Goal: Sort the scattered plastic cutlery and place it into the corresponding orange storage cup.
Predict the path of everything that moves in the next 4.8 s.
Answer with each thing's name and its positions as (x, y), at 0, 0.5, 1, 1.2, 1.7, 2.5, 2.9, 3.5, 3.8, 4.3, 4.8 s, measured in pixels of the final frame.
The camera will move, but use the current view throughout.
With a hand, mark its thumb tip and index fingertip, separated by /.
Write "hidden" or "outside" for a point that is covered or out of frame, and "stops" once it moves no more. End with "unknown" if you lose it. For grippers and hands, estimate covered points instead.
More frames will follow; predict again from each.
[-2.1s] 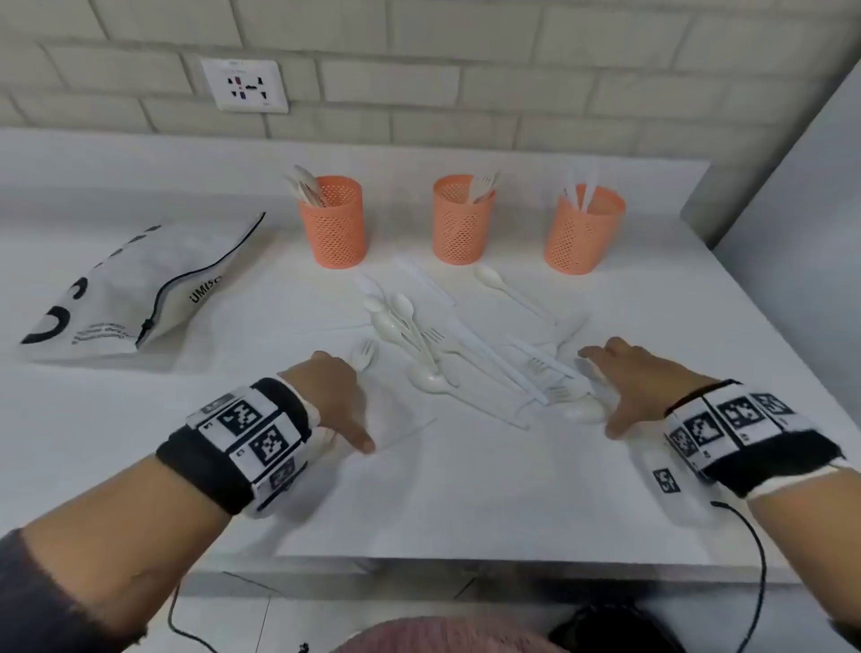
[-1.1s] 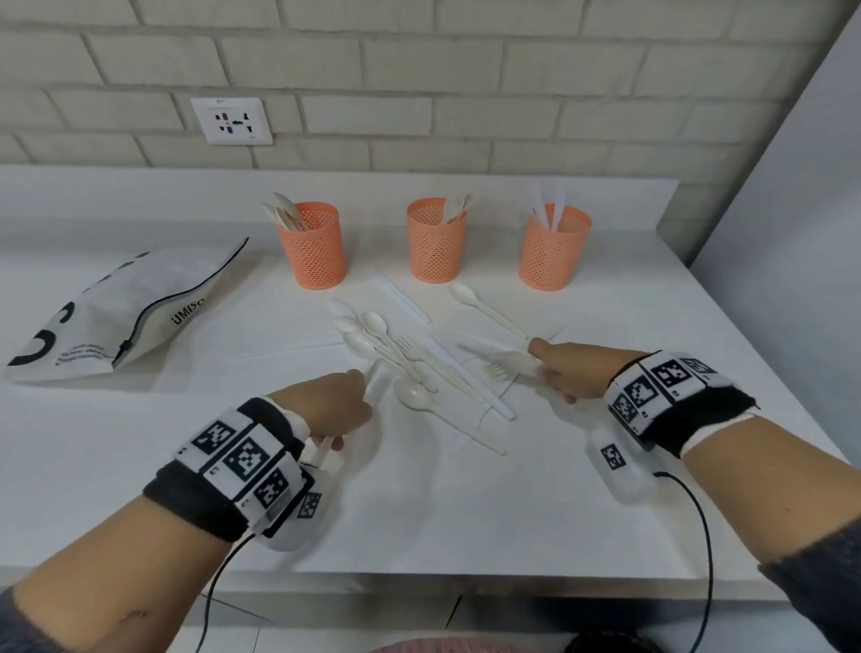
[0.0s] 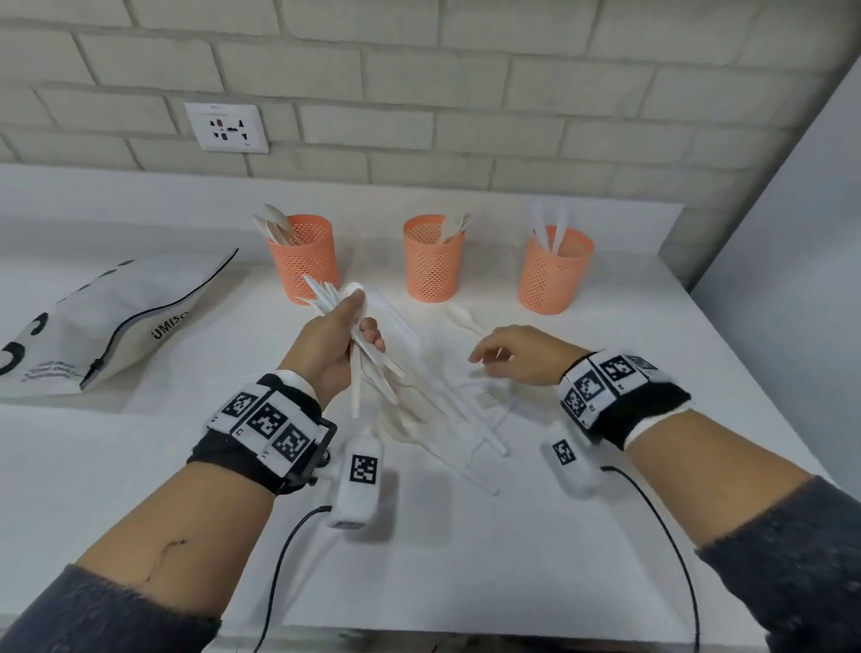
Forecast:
bundle of mixed white plastic cutlery: (352, 337) (358, 328) (351, 324) (359, 329) (397, 333) (367, 323) (341, 323) (342, 319) (354, 325) (369, 327) (390, 298)
small handful of white plastic forks and knives: (464, 397) (439, 374) (437, 301) (517, 340) (534, 382) hidden hidden hidden hidden hidden hidden
white plastic spoon: (468, 322) (468, 322) (468, 322) (468, 322) (468, 322) (468, 324) (467, 326) (420, 420) (467, 440) (484, 338) (428, 287)
left hand: (364, 294)/(362, 310) (376, 281)/(367, 298) (370, 283)/(363, 299) (379, 284)/(370, 299) (423, 294)/(412, 309) (375, 292)/(383, 310) (354, 289)/(348, 301) (356, 282)/(347, 293) (372, 287)/(361, 301) (391, 296)/(382, 303) (420, 275)/(446, 290)
right hand: (483, 368)/(470, 359) (452, 392)/(461, 380) (460, 326)/(459, 316) (510, 369)/(525, 362) (556, 402)/(563, 402) (377, 311)/(385, 328) (489, 347)/(493, 345) (443, 422)/(441, 419) (497, 468)/(490, 449) (486, 354)/(484, 364) (398, 298)/(419, 323)

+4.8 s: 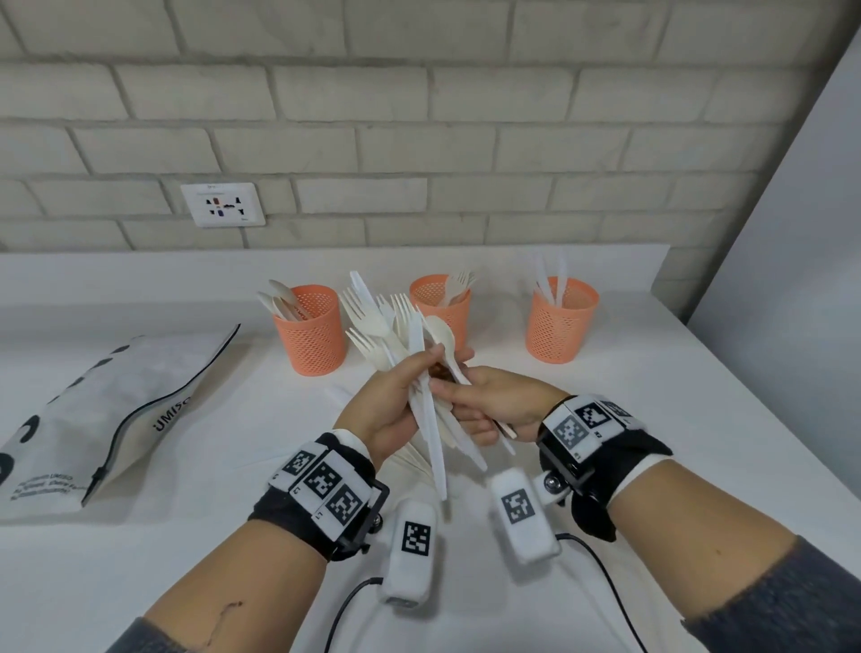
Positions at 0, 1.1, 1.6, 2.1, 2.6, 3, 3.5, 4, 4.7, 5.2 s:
bundle of mixed white plastic cutlery: (410, 370) (397, 343) (371, 334) (369, 322) (435, 321) (438, 323) (414, 318) (411, 309) (405, 327) (410, 331)
bunch of white plastic knives: hidden (435, 363) (463, 356) (484, 302) (576, 221) (544, 272) (544, 272) (544, 272) hidden hidden
pair of white plastic knives: hidden hidden hidden hidden hidden hidden hidden hidden (449, 267) (432, 268)
left hand: (443, 348)/(467, 357) (417, 310)/(434, 323) (400, 309)/(394, 318) (384, 297)/(386, 308) (458, 311)/(456, 311) (460, 287)/(464, 289) (432, 298)/(457, 302) (415, 295)/(444, 298) (421, 312)/(424, 310) (434, 326)/(439, 322)
right hand: (423, 374)/(448, 399) (423, 379)/(427, 374) (449, 363)/(431, 364) (480, 335)/(493, 364) (559, 233)/(552, 245) (535, 244)/(554, 216) (425, 326)/(430, 321) (420, 318)/(426, 308) (475, 279)/(475, 263) (408, 279)/(410, 276)

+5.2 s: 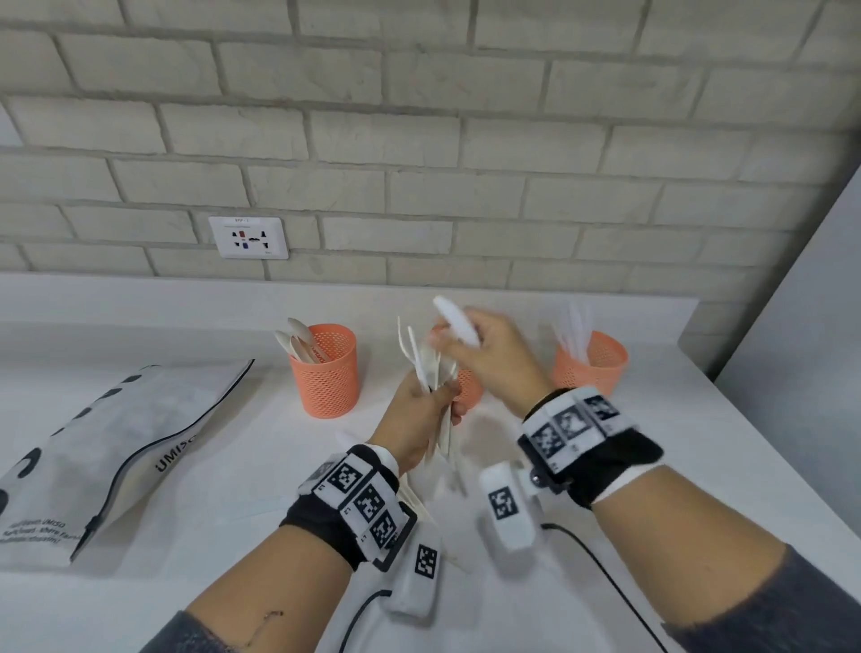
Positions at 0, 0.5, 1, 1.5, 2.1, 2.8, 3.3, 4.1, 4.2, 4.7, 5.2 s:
bundle of mixed white plastic cutlery: (430, 384) (415, 395) (390, 368) (420, 358) (462, 368) (452, 373) (407, 361) (374, 381) (378, 383) (374, 383) (341, 368)
pair of white plastic knives: (460, 326) (464, 285) (504, 357) (470, 379) (608, 283) (579, 328) hidden hidden hidden hidden hidden
bunch of white plastic forks: hidden hidden hidden hidden hidden hidden (428, 337) (430, 310) (401, 314) (410, 277) (469, 293)
left hand: (455, 380)/(461, 376) (430, 394)/(428, 384) (430, 357)/(417, 350) (458, 345)/(453, 354) (491, 363)/(496, 355) (472, 355)/(490, 357) (433, 358)/(446, 359) (383, 386)/(384, 370) (387, 384)/(392, 372) (400, 376)/(391, 389) (357, 368)/(363, 363)
right hand: (433, 333)/(435, 330) (454, 260)/(459, 275) (504, 334)/(494, 348) (449, 376)/(446, 363) (594, 290)/(579, 293) (456, 338)/(448, 351) (382, 373)/(401, 351) (405, 300)/(397, 301) (365, 326)/(371, 319) (394, 273)/(385, 275) (442, 296)/(456, 281)

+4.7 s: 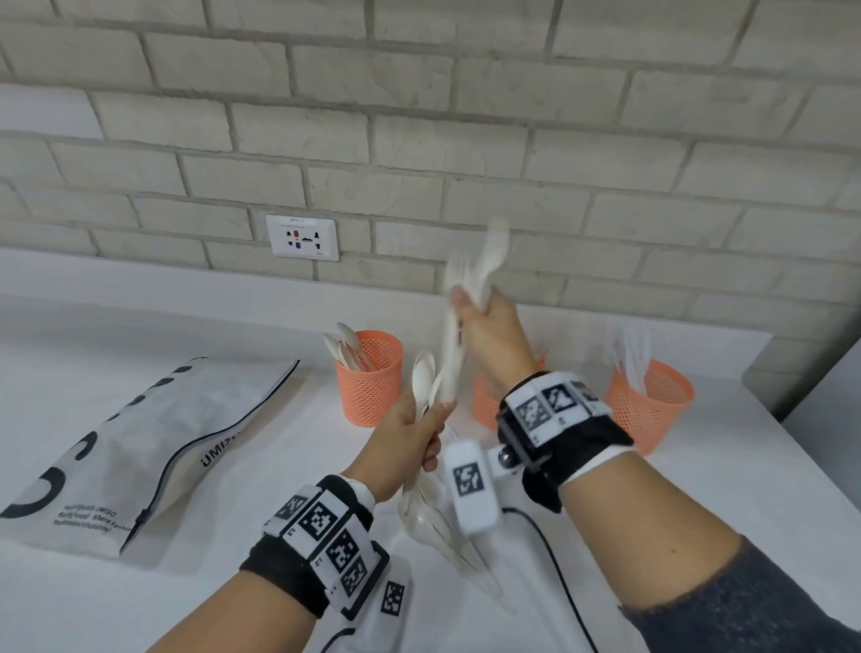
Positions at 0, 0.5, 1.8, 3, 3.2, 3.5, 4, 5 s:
bundle of mixed white plastic cutlery: (425, 401) (390, 381) (352, 348) hidden hidden hidden hidden hidden
bunch of white plastic forks: (471, 294) (523, 310) (517, 350) stops
bunch of white plastic spoons: (444, 532) (444, 532) (444, 532) (444, 532) (418, 532) (429, 551) (437, 567) (449, 430)
pair of white plastic knives: hidden hidden hidden hidden (352, 520) (356, 542) (378, 495) (423, 394)
left hand: (453, 396)/(442, 409) (407, 382)/(413, 378) (383, 374)/(325, 325) (344, 513)/(353, 510) (322, 496)/(333, 502) (325, 518)/(350, 526) (379, 518)/(369, 479) (503, 427)/(512, 449)
right hand: (454, 287)/(446, 290) (494, 311)/(509, 296) (360, 316)/(367, 320) (448, 540)/(464, 526) (448, 534)/(453, 509) (459, 560)/(463, 531) (463, 601)/(468, 592) (456, 459)/(459, 433)

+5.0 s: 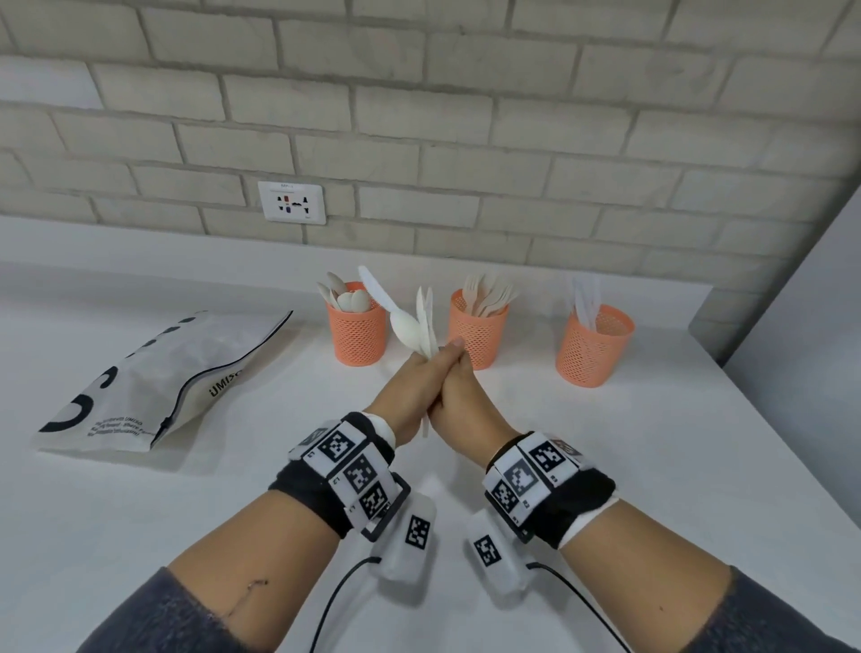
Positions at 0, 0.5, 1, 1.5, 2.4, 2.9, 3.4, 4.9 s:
bunch of white plastic spoons: (420, 343) (415, 328) (428, 322) (447, 339) (480, 309) (482, 310) (435, 306) (348, 295)
pair of white plastic knives: (397, 312) (412, 316) (448, 339) (494, 277) (602, 268) (617, 291) (584, 306) (584, 306)
left hand: (463, 339)/(471, 359) (438, 330)/(445, 330) (447, 322)/(462, 351) (465, 350)/(475, 361) (500, 314)/(509, 321) (510, 316)/(491, 327) (467, 348)/(465, 333) (278, 355)/(258, 323)
right hand: (426, 368)/(430, 352) (464, 319)/(459, 325) (473, 293)/(474, 307) (477, 274)/(475, 287) (594, 271)/(600, 273) (614, 253)/(610, 249) (407, 306)/(418, 268) (360, 270)/(369, 249)

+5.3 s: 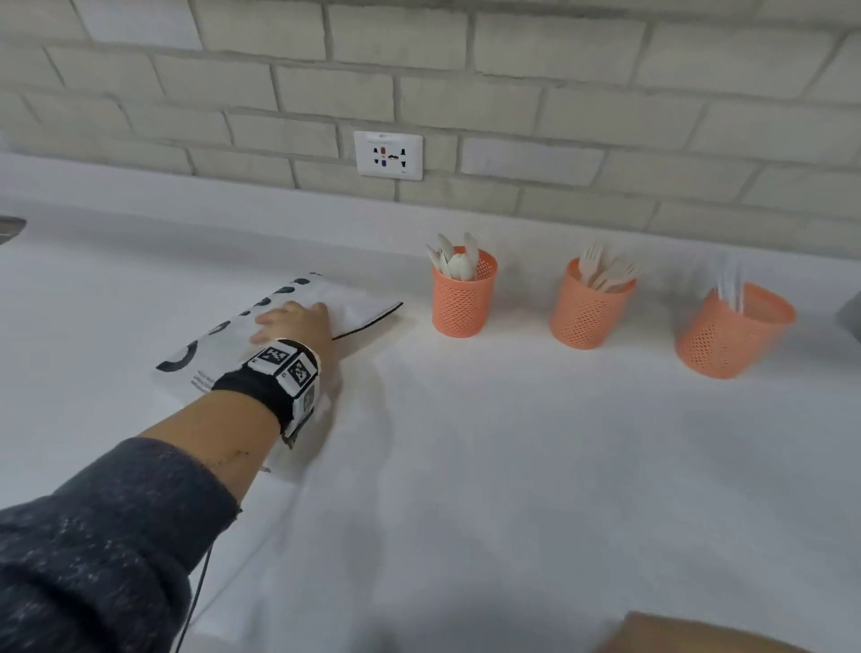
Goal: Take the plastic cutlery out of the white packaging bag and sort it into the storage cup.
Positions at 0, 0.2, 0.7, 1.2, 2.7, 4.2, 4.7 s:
white zippered packaging bag: hidden hidden hidden (670, 547) (688, 508) (612, 460) (588, 424)
handful of white and cream plastic cutlery: hidden hidden hidden hidden hidden (574, 454) (573, 396)

